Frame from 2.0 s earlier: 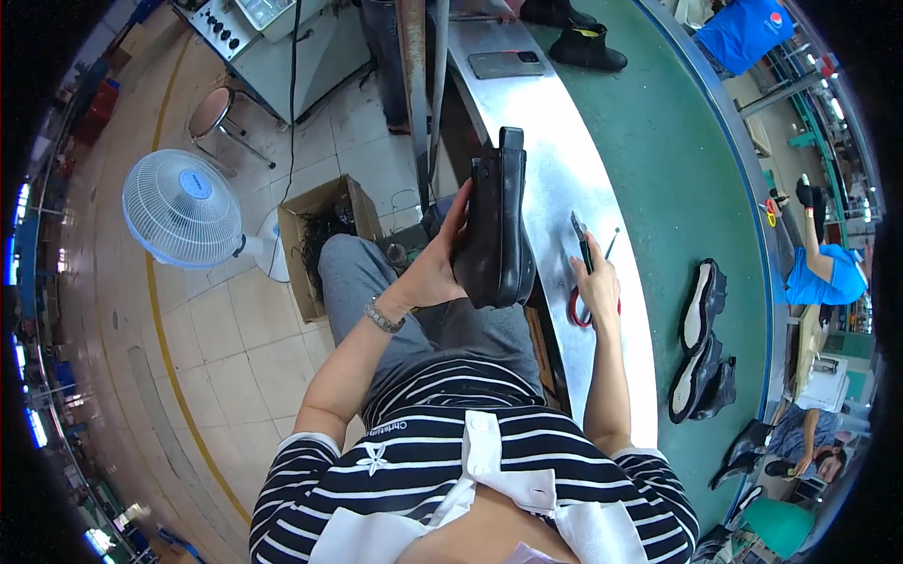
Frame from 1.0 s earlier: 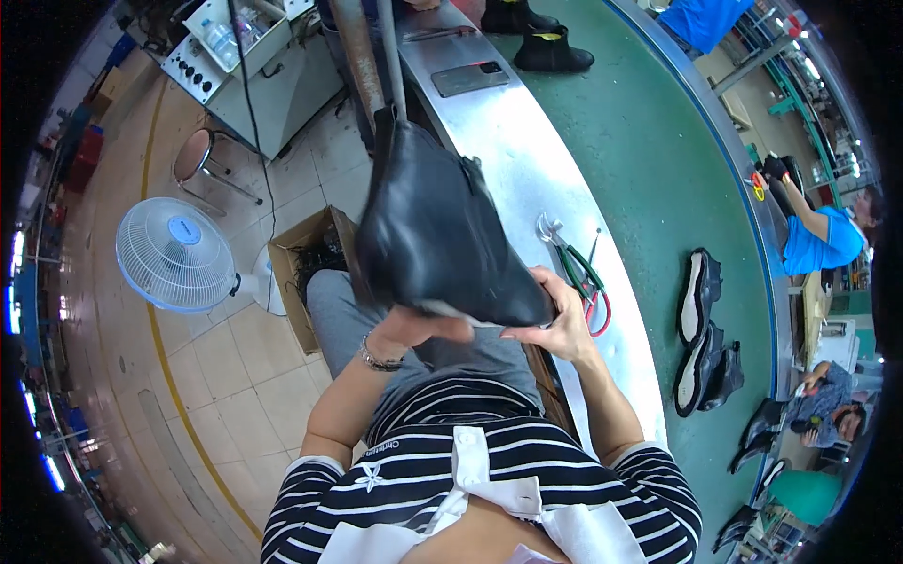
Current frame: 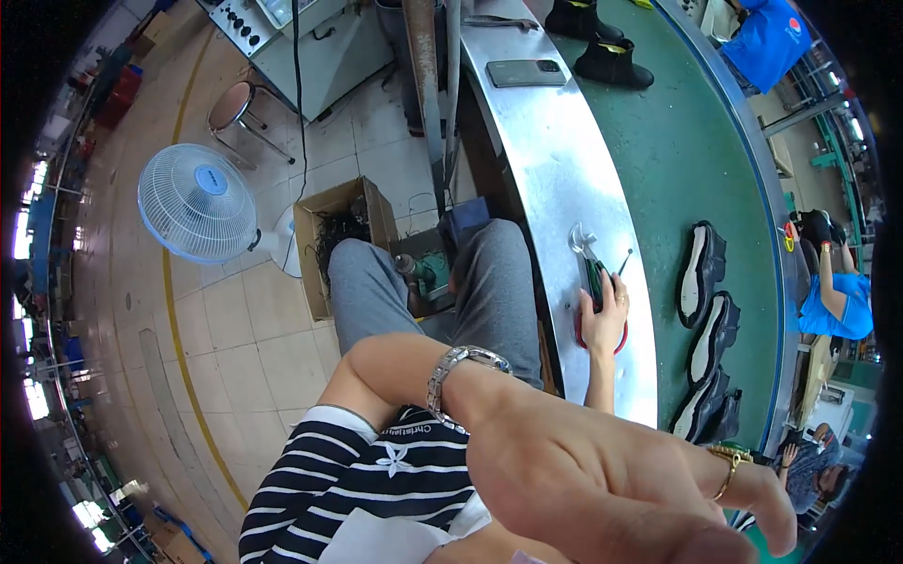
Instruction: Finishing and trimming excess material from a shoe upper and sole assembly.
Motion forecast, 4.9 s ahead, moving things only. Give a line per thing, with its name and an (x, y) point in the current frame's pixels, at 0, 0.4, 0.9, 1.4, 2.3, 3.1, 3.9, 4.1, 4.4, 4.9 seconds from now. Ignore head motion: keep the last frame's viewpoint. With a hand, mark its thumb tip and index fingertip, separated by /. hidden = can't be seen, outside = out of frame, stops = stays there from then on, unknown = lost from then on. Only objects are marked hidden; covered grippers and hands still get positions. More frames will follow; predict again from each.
black ankle boot with white insole: (611, 66) (611, 66) (611, 66) (611, 66) (631, 106) (512, 291) (383, 332) (396, 323) stops
green-handled lasting pliers: (590, 265) (594, 234) (583, 223) (583, 223) (583, 223) (583, 223) (591, 227) (571, 256) (432, 289) (420, 278)
red-handled scissors: (602, 310) (602, 310) (622, 274) (600, 241) (588, 267) stops
right hand: (584, 294)/(605, 272) (585, 248)/(601, 235) (598, 297)/(621, 285) (593, 226)/(603, 215) (637, 111)/(644, 115) (600, 144)/(580, 139) (591, 208)/(591, 209) (569, 233)/(570, 213) (441, 299)/(435, 247) (428, 287)/(425, 242)

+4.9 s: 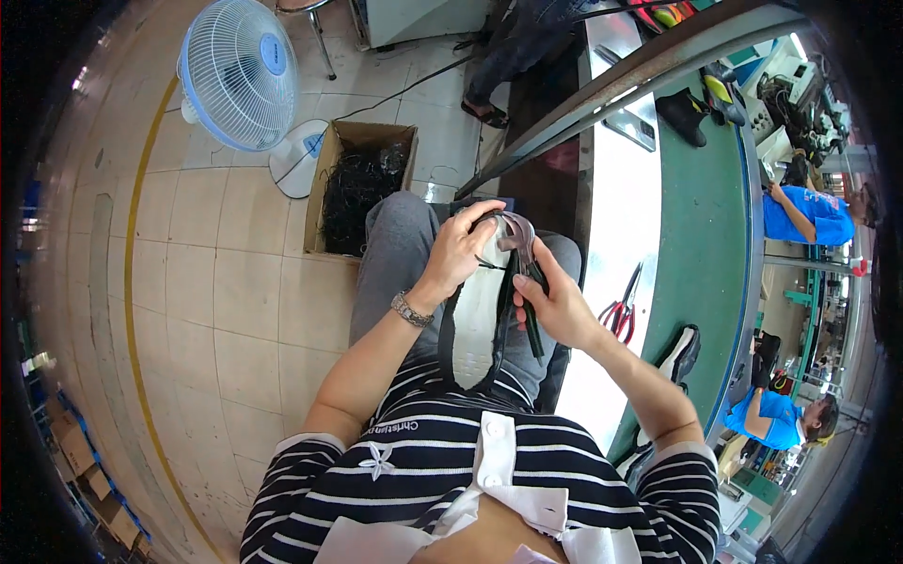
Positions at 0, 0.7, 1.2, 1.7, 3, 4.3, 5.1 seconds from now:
black ankle boot with white insole: (476, 303) (477, 301) (474, 300) (474, 299) (479, 303) (469, 298) (547, 235)
green-handled lasting pliers: (525, 271) (540, 223) (510, 234) (576, 238) (611, 268) (596, 263) (598, 290)
red-handled scissors: (622, 309) (622, 309) (622, 309) (622, 309) (535, 363) (624, 347) (624, 347)
left hand: (491, 223)/(499, 211) (489, 219)/(491, 205) (484, 224)/(490, 206) (472, 235)/(484, 206) (481, 272)/(480, 251) (431, 250)/(414, 204) (584, 194)/(560, 195)
right hand: (518, 280)/(523, 236) (543, 258)/(554, 192) (519, 261)/(517, 206) (553, 264)/(580, 229) (570, 379)/(507, 395) (598, 252)/(626, 258) (607, 313)/(613, 272)

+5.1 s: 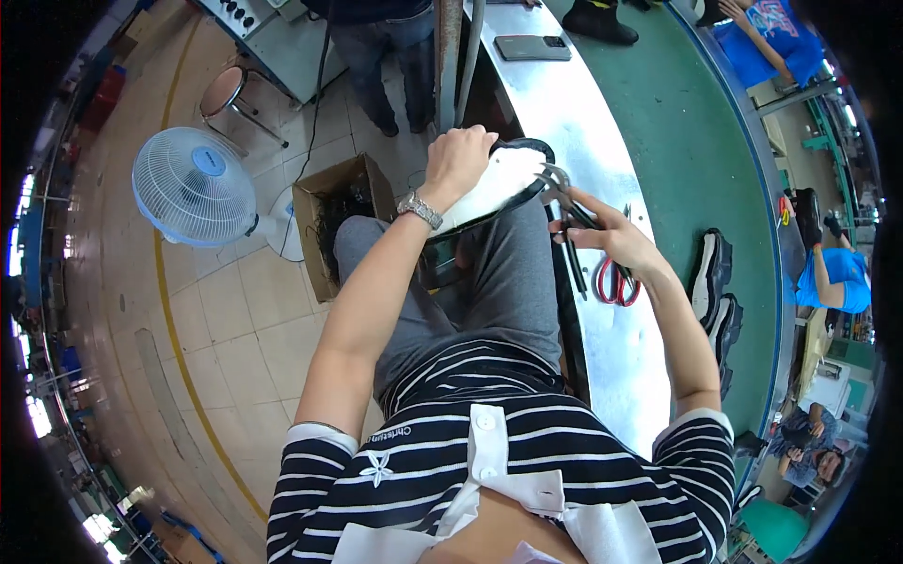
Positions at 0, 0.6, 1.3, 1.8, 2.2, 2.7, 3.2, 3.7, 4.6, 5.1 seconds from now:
black ankle boot with white insole: (487, 190) (486, 215) (483, 211) (488, 209) (482, 209) (483, 208) (479, 204) (464, 204) (410, 274) (451, 278)
green-handled lasting pliers: (569, 219) (544, 221) (547, 185) (546, 185) (535, 181) (511, 194) (503, 175) (479, 185) (485, 278) (460, 297)
left hand: (494, 135)/(476, 148) (503, 242)/(499, 185) (505, 232)/(501, 187) (505, 230)/(499, 185) (497, 224)/(494, 194) (472, 229)/(467, 191) (473, 228)/(467, 197) (450, 242)/(432, 192) (375, 273)/(373, 269) (428, 309)/(418, 280)
right hand: (576, 237)/(568, 192) (544, 247)/(540, 199) (548, 207)/(547, 162) (542, 208)/(544, 162) (536, 210)/(530, 156) (521, 225)/(506, 168) (501, 216)/(498, 155) (480, 224)/(471, 160) (475, 304)/(463, 258) (470, 319)/(422, 281)

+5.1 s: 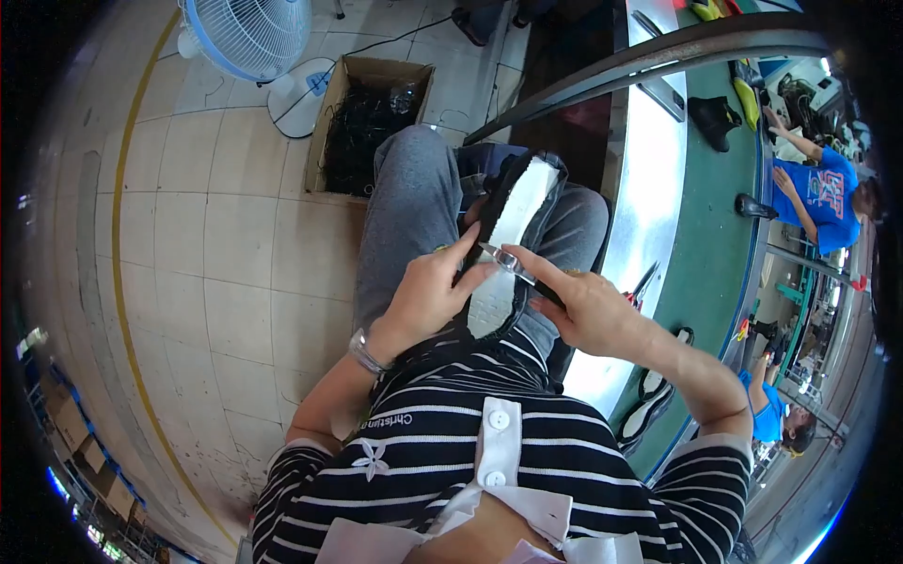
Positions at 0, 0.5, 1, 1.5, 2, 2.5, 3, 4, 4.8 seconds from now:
black ankle boot with white insole: (509, 247) (502, 247) (500, 251) (499, 251) (503, 246) (503, 244) (504, 245) (556, 239) (668, 235)
green-handled lasting pliers: (525, 275) (542, 264) (543, 193) (523, 215) (510, 244) (493, 267) (487, 281) (625, 285) (650, 345)
left hand: (487, 271)/(481, 233) (510, 227)/(500, 185) (512, 226)/(499, 184) (508, 248)/(498, 197) (467, 243)/(489, 230) (488, 275)/(479, 218) (487, 294)/(475, 216) (548, 300)/(548, 185) (620, 297)/(692, 205)
right hand: (540, 306)/(514, 246) (569, 299)/(535, 239) (553, 215)/(543, 156) (540, 246)/(537, 185) (529, 270)/(513, 217) (529, 293)/(494, 240) (519, 305)/(483, 257) (618, 302)/(629, 278) (656, 339)/(647, 325)

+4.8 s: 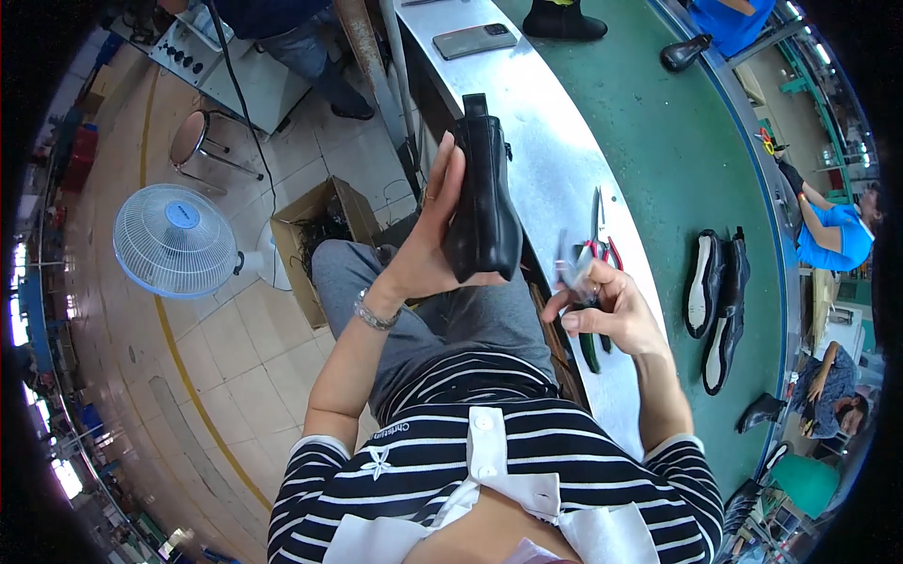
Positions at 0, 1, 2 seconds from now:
black ankle boot with white insole: (481, 197) (502, 209) (461, 221)
green-handled lasting pliers: (583, 303) (567, 281) (611, 238)
left hand: (501, 284)/(460, 155) (517, 280)/(507, 191) (484, 288)/(433, 182)
right hand: (569, 299)/(555, 289) (554, 305)/(590, 306) (464, 280)/(472, 224)

